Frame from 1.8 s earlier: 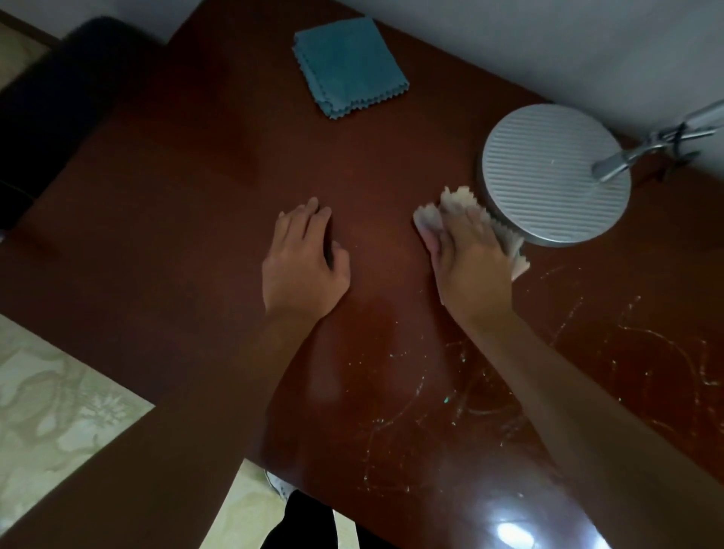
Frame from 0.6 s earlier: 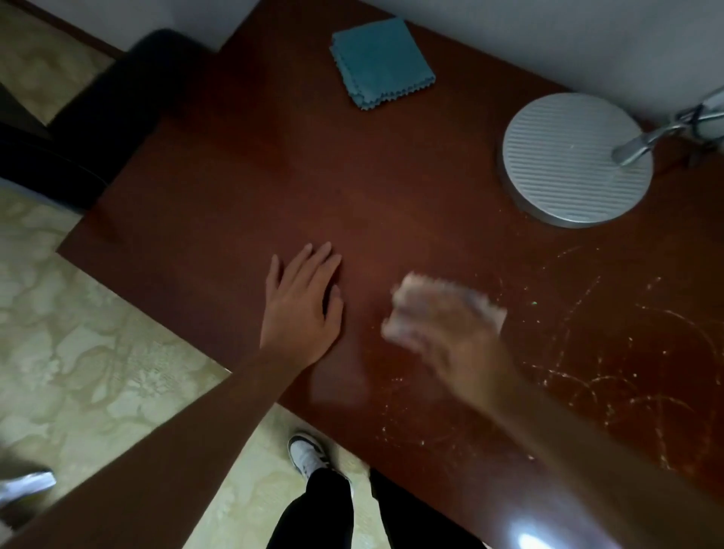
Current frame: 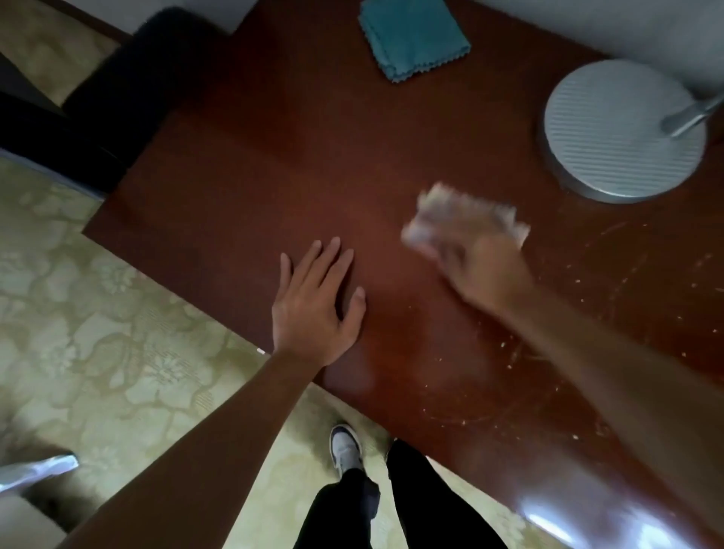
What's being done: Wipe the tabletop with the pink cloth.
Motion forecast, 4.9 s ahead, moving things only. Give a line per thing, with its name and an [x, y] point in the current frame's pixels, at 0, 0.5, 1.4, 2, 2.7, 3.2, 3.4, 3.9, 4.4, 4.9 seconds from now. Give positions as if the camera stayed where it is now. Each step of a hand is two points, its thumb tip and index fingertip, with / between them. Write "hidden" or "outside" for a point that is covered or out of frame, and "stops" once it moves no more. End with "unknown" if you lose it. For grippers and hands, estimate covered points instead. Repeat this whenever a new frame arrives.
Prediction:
pale pink cloth with zigzag edges: [462, 224] [452, 282] [494, 255] [517, 309] [468, 348] [453, 420] [539, 319] [581, 311] [662, 265] [619, 235]
left hand: [356, 284]/[346, 251] [354, 289]/[348, 254] [356, 291]/[352, 257] [386, 329]/[399, 301] [385, 330]/[395, 299] [389, 334]/[399, 306] [387, 329]/[401, 305] [385, 328]/[400, 303] [456, 293]/[461, 261] [468, 265]/[461, 239]
right hand: [433, 237]/[419, 213] [421, 289]/[405, 269] [470, 251]/[463, 234] [483, 306]/[475, 279] [442, 356]/[435, 326] [417, 435]/[414, 408] [513, 309]/[514, 277] [561, 300]/[558, 271] [637, 252]/[643, 222] [597, 233]/[585, 206]

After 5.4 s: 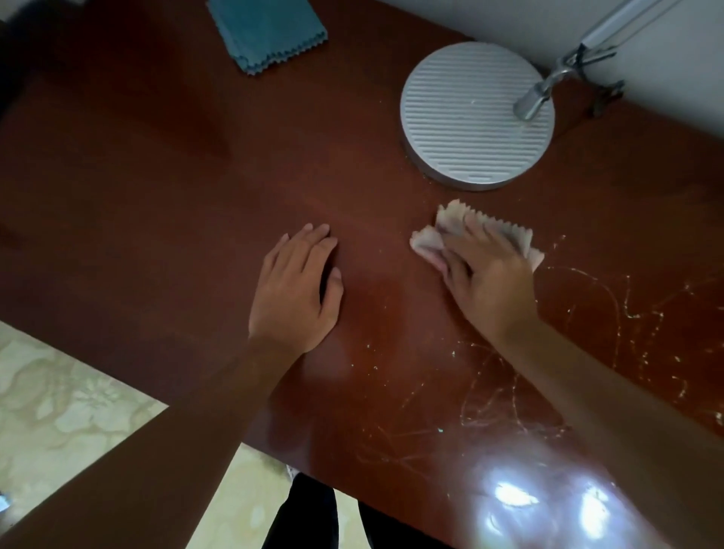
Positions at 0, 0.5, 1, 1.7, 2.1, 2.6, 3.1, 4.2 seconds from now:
pale pink cloth with zigzag edges: [473, 241] [446, 254] [389, 282] [385, 298] [371, 370] [349, 434] [367, 405] [418, 322]
left hand: [331, 268]/[328, 240] [330, 269]/[326, 242] [330, 272]/[328, 245] [322, 264]/[317, 240] [320, 264]/[317, 244] [256, 339]/[259, 307] [258, 338]/[260, 308] [262, 344]/[265, 312]
right hand: [444, 248]/[437, 229] [416, 260]/[407, 241] [356, 288]/[350, 278] [352, 317]/[341, 297] [339, 393]/[326, 376] [311, 459]/[302, 439] [336, 415]/[331, 390] [398, 310]/[397, 286]

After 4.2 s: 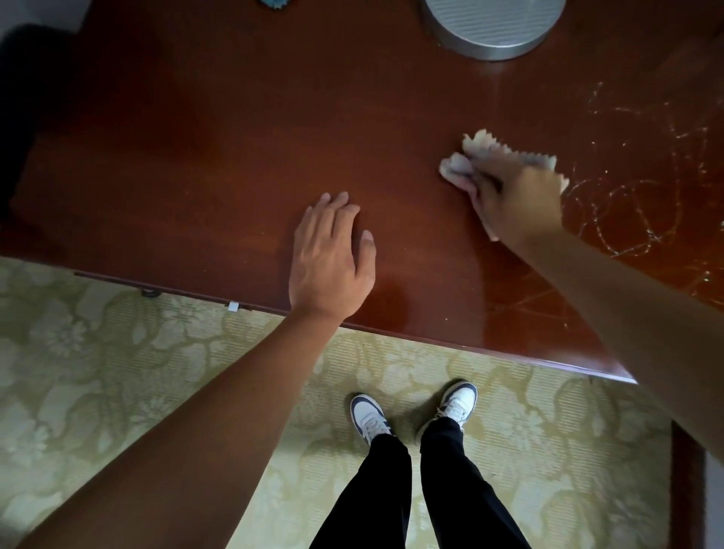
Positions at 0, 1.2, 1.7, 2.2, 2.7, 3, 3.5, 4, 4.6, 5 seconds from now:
pale pink cloth with zigzag edges: [499, 174] [397, 141] [369, 135] [268, 152] [184, 161] [172, 243] [448, 303] [668, 77] [623, 50] [639, 91]
left hand: [362, 231]/[352, 209] [273, 226]/[264, 203] [276, 223]/[265, 204] [188, 263]/[168, 240] [81, 295]/[59, 272] [132, 270]/[124, 244] [396, 212]/[401, 191] [546, 156]/[522, 120] [545, 146]/[510, 125] [543, 148]/[510, 127]
right hand: [478, 166]/[469, 151] [368, 144]/[362, 120] [342, 137]/[337, 118] [235, 152]/[234, 134] [139, 160]/[152, 155] [151, 281]/[134, 276] [421, 319]/[407, 306] [646, 71]/[632, 61] [602, 47]/[586, 38] [605, 120]/[597, 96]

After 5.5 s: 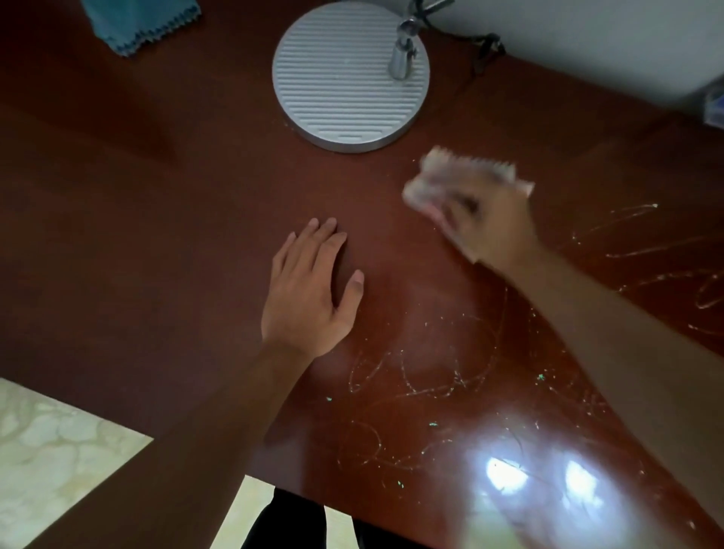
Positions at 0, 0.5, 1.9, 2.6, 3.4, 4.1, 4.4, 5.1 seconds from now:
pale pink cloth with zigzag edges: [464, 190] [409, 207] [358, 298] [381, 278] [396, 277] [352, 338] [372, 289] [344, 258]
left hand: [354, 268]/[339, 235] [350, 267]/[336, 235] [265, 325]/[262, 293] [273, 335]/[277, 301] [268, 332]/[274, 299] [271, 332]/[276, 300] [273, 331]/[274, 298] [272, 322]/[267, 292]
right hand: [435, 192]/[428, 180] [380, 224]/[367, 209] [329, 312]/[318, 295] [351, 275]/[345, 264] [371, 270]/[368, 253] [320, 344]/[325, 326] [346, 288]/[341, 272] [311, 262]/[309, 253]

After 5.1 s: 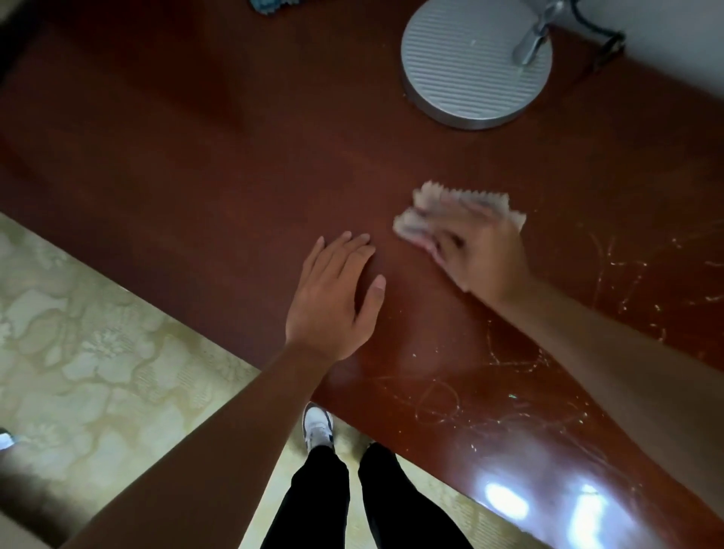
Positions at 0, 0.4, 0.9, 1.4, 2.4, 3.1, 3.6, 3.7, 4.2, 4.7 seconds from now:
pale pink cloth with zigzag edges: [456, 222] [439, 224] [396, 175] [433, 233] [471, 287] [411, 408] [452, 366] [498, 325] [447, 348] [428, 392]
left hand: [377, 273]/[368, 247] [360, 267]/[345, 238] [358, 261]/[338, 237] [362, 266]/[345, 239] [365, 282]/[369, 255] [372, 301]/[380, 269] stops
right hand: [426, 220]/[419, 215] [414, 224]/[408, 221] [367, 175]/[365, 177] [403, 247]/[399, 230] [445, 276]/[446, 269] [371, 412]/[375, 394] [425, 359]/[421, 343] [484, 313]/[476, 299] [417, 338]/[414, 333] [384, 393]/[391, 379]

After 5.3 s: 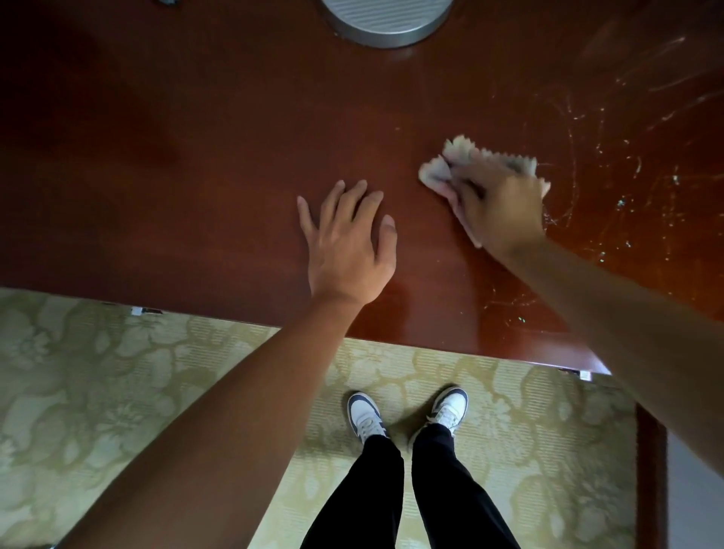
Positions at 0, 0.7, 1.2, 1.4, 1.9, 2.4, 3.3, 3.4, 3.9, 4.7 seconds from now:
pale pink cloth with zigzag edges: [481, 180] [425, 316] [463, 306] [497, 188] [471, 208] [490, 50] [540, 138] [542, 85] [538, 20] [573, 177]
left hand: [385, 216]/[377, 194] [379, 199]/[369, 177] [390, 217]/[377, 190] [390, 218]/[379, 189] [390, 222]/[379, 186] [441, 151]/[424, 110] [453, 133]/[428, 114] stops
right hand: [457, 173]/[448, 173] [382, 339]/[374, 331] [429, 331]/[422, 319] [474, 188]/[465, 181] [438, 220]/[432, 219] [470, 54]/[455, 53] [509, 174]/[502, 165] [508, 107]/[501, 99] [514, 18]/[498, 20] [542, 207]/[534, 194]

